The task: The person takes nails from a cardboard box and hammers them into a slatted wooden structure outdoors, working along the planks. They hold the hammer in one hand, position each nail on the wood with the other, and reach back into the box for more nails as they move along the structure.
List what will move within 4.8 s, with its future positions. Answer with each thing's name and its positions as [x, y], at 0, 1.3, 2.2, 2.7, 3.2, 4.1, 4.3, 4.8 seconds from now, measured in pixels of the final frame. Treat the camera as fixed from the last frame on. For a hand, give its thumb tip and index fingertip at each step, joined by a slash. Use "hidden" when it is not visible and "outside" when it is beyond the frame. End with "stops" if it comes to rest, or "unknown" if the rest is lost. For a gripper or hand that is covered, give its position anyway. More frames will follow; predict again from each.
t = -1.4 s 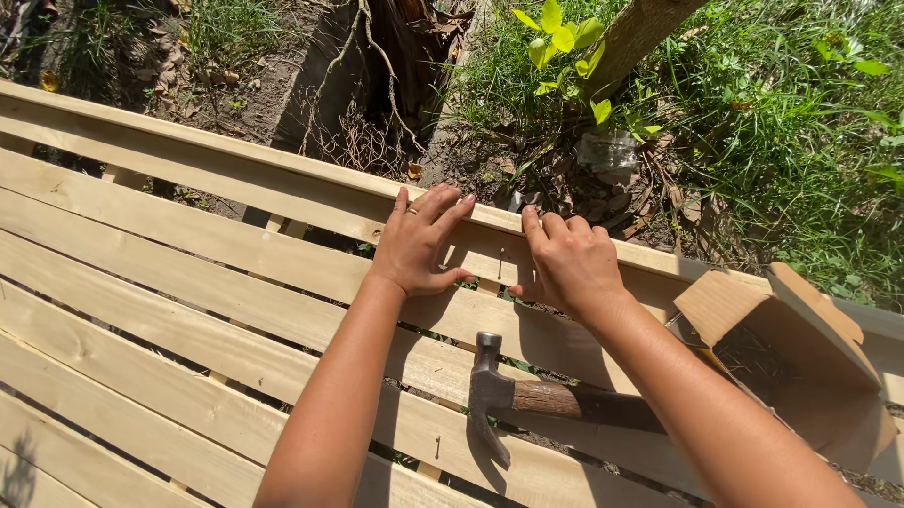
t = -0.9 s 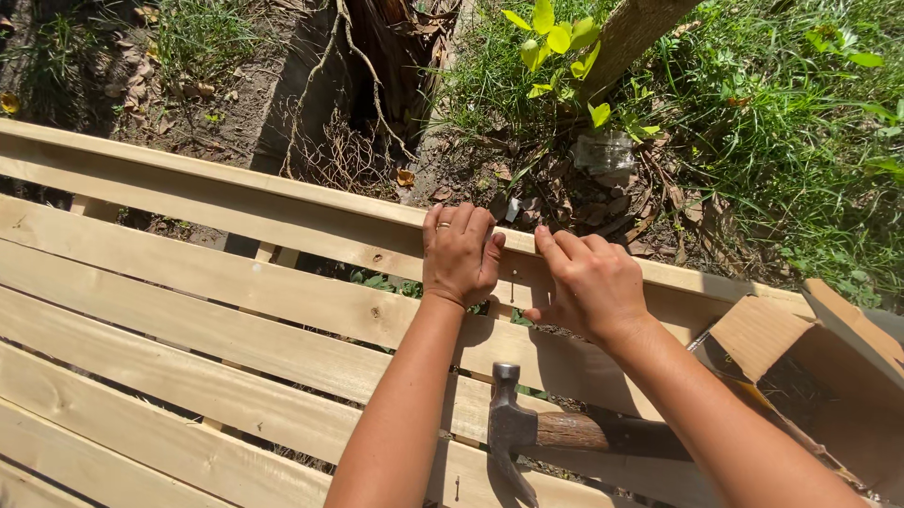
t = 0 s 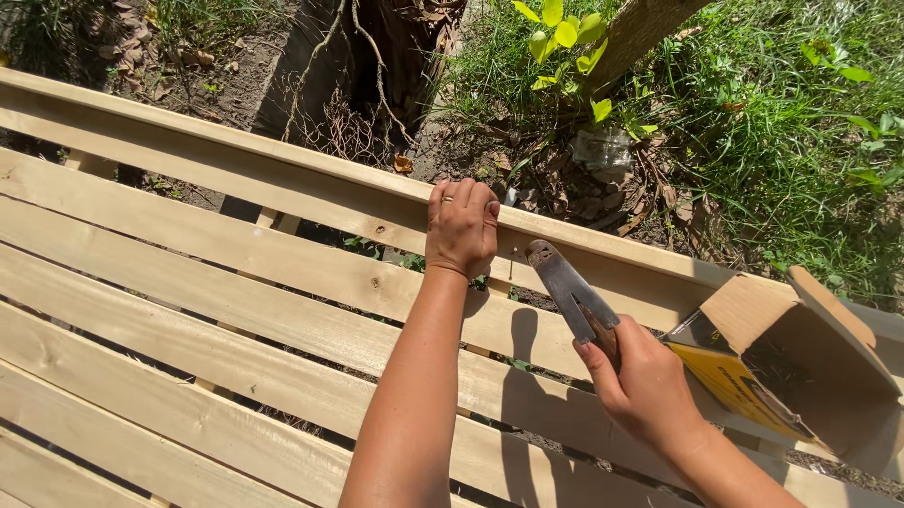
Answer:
claw hammer with wooden handle: [605, 336] [571, 371] [583, 377] [589, 309] [604, 289] [548, 258] [532, 227] [883, 311]
left hand: [493, 205]/[491, 202] [492, 202]/[490, 199] [493, 200]/[493, 200] [495, 197]/[493, 196] [493, 193]/[491, 192] [405, 394]/[401, 358] [454, 400]/[448, 367] [648, 360]/[646, 336]
right hand: [587, 351]/[603, 344] [502, 255]/[506, 245] [568, 398]/[580, 354] [563, 304]/[584, 292] [570, 291]/[586, 283] [538, 280]/[562, 270] [529, 247]/[552, 249] [831, 257]/[813, 286]

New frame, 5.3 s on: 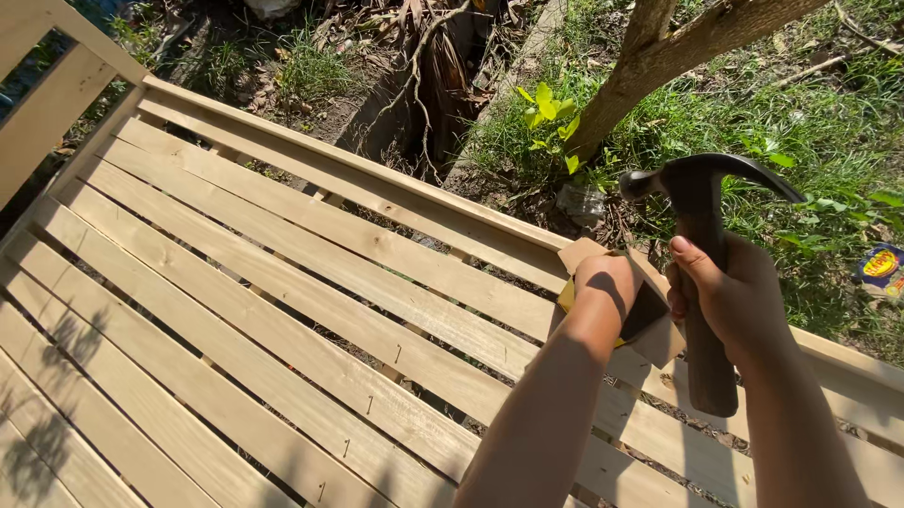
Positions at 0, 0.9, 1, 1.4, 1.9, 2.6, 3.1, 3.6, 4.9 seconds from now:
claw hammer with wooden handle: [702, 268] [756, 269] [751, 270] [694, 256] [599, 253] [509, 308] [514, 311] [514, 312] [498, 278]
steel nail: hidden hidden hidden hidden [525, 282] [403, 273] [430, 272] stops
left hand: [616, 285]/[620, 285] [588, 298]/[591, 301] [591, 289]/[596, 292] [611, 308]/[614, 302] [541, 285]/[533, 286] [416, 276]/[414, 272] [440, 275]/[439, 272] [445, 277]/[436, 265] [446, 284]/[431, 273]
right hand: [672, 239]/[675, 260] [731, 241]/[730, 253] [723, 241]/[723, 256] [668, 234]/[670, 248] [576, 238]/[579, 244] [489, 298]/[499, 311] [495, 301]/[504, 318] [495, 301]/[504, 316] [486, 288]/[502, 283]

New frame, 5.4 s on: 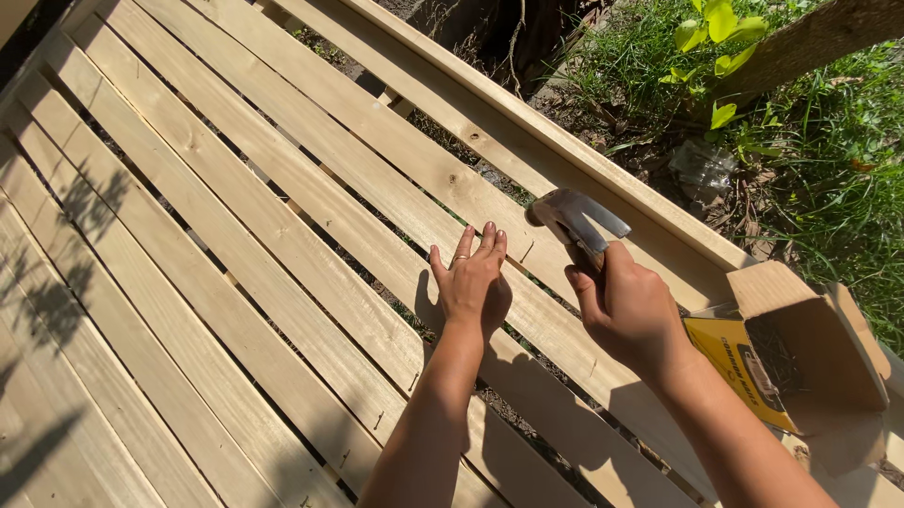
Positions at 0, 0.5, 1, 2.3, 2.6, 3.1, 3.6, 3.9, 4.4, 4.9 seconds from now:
claw hammer with wooden handle: [593, 265] [691, 296] outside [732, 308] [644, 314] [634, 318] [628, 321] [624, 318] [561, 305] [547, 301]
steel nail: hidden hidden hidden [670, 347] [486, 311] [486, 279] [487, 277] [490, 278] [493, 280] hidden
left hand: [491, 266]/[501, 234] [532, 234]/[539, 210] [742, 307]/[740, 304] [669, 341]/[657, 322] [502, 301]/[499, 288] [489, 266]/[486, 267] [487, 266]/[485, 268] [493, 269]/[488, 271] [496, 273]/[492, 275] [470, 288]/[474, 271]
right hand: [574, 275]/[590, 264] [665, 283]/[669, 294] outside [677, 316]/[695, 299] [600, 320]/[621, 310] [592, 321]/[612, 315] [589, 326]/[605, 316] [586, 323]/[603, 314] [540, 316]/[557, 306] [537, 313]/[551, 304]

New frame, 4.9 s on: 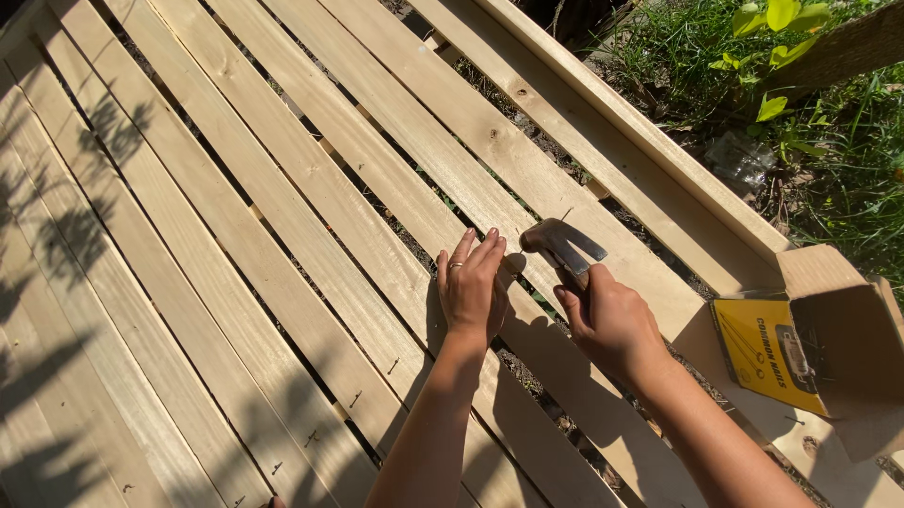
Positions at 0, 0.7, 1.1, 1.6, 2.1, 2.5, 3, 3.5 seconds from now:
claw hammer with wooden handle: [579, 275] [699, 298] outside [786, 276] [685, 274] [692, 262] [742, 233] [667, 203]
yellow cardboard box of nails: [812, 346] [812, 346] [794, 304] [680, 224] [504, 238] [548, 223] [586, 217] [586, 217]
left hand: [494, 256]/[501, 240] [523, 257]/[522, 229] [796, 335]/[722, 283] [655, 272]/[644, 256] [466, 254]/[463, 253] [501, 238]/[506, 237] [610, 221]/[613, 214] [592, 209]/[594, 204]
right hand: [567, 286]/[582, 279] [669, 282]/[676, 299] [896, 309]/[883, 325] [752, 236]/[746, 236] [634, 248]/[638, 244] [644, 237]/[652, 234] [705, 212]/[703, 209] [637, 181]/[638, 184]

